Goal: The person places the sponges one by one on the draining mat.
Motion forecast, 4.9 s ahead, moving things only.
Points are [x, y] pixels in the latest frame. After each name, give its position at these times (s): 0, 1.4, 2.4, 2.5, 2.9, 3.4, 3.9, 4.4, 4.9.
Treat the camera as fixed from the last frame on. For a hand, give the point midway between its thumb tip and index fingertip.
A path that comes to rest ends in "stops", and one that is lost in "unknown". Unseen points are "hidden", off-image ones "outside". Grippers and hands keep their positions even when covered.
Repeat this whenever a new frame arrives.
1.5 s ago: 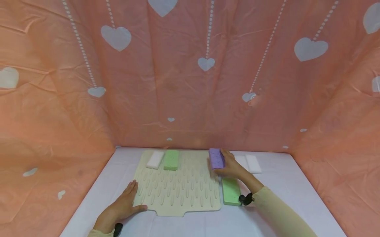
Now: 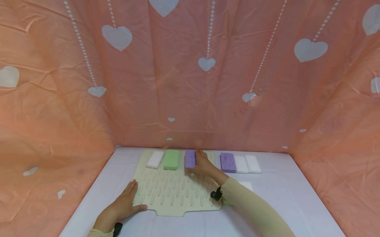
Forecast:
right hand: [190, 160] [188, 159] [230, 159] [232, 159] [242, 161] [251, 163] stops

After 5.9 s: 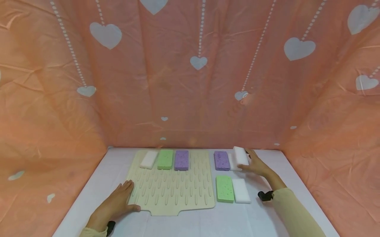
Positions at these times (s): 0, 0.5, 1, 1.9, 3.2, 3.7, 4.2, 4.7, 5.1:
white sponge: [241, 157] [229, 158] [220, 158] [205, 158] [198, 160] stops
right hand: [239, 156] [227, 157] [218, 158] [204, 159] [196, 159] [197, 160] [199, 157] [208, 162] [213, 167]

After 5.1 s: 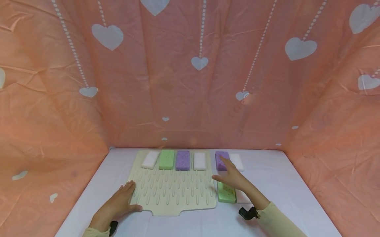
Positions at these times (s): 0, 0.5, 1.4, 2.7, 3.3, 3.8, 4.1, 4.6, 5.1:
white sponge: [242, 195] [242, 195] [242, 195] [242, 190] [238, 183] [225, 182] [216, 181] [201, 181] [189, 182]
right hand: [215, 167] [223, 175] [239, 188] [241, 191] [238, 184] [226, 183] [217, 183] [201, 181] [189, 183]

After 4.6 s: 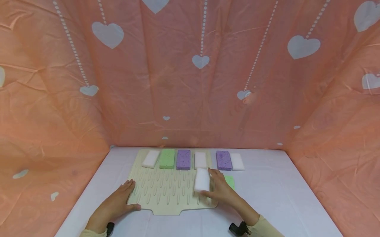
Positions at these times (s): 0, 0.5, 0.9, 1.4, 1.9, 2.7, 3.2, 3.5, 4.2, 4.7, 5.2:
white sponge: [202, 180] [189, 182] [181, 182] [171, 183] [163, 183] [152, 184] [149, 186] stops
right hand: [202, 181] [190, 183] [181, 183] [170, 182] [162, 183] [151, 184] [148, 184] [148, 184] [155, 182] [167, 180] [178, 179]

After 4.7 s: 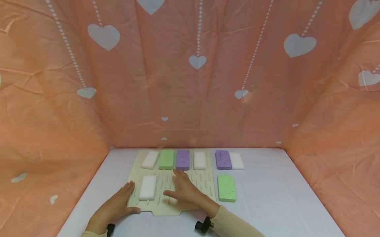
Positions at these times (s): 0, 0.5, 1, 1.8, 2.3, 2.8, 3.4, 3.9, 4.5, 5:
green sponge: [226, 188] [226, 188] [226, 188] [226, 188] [226, 188] [226, 188] [226, 187] [226, 187] [225, 185] [216, 185]
right hand: [166, 181] [178, 179] [191, 176] [212, 177] [222, 181] [227, 186] [227, 188] [227, 188] [225, 185] [217, 185]

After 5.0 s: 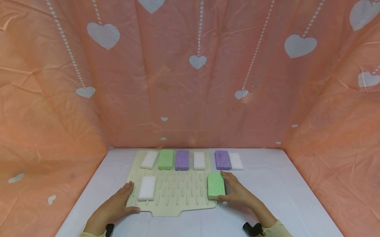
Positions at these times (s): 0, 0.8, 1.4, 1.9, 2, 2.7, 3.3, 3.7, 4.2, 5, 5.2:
green sponge: [216, 186] [201, 186] [189, 187] [182, 186] [180, 186] [168, 186] [164, 186] stops
right hand: [217, 185] [201, 186] [189, 186] [183, 185] [181, 185] [169, 185] [165, 184] [164, 184] [166, 182] [184, 177] [190, 175]

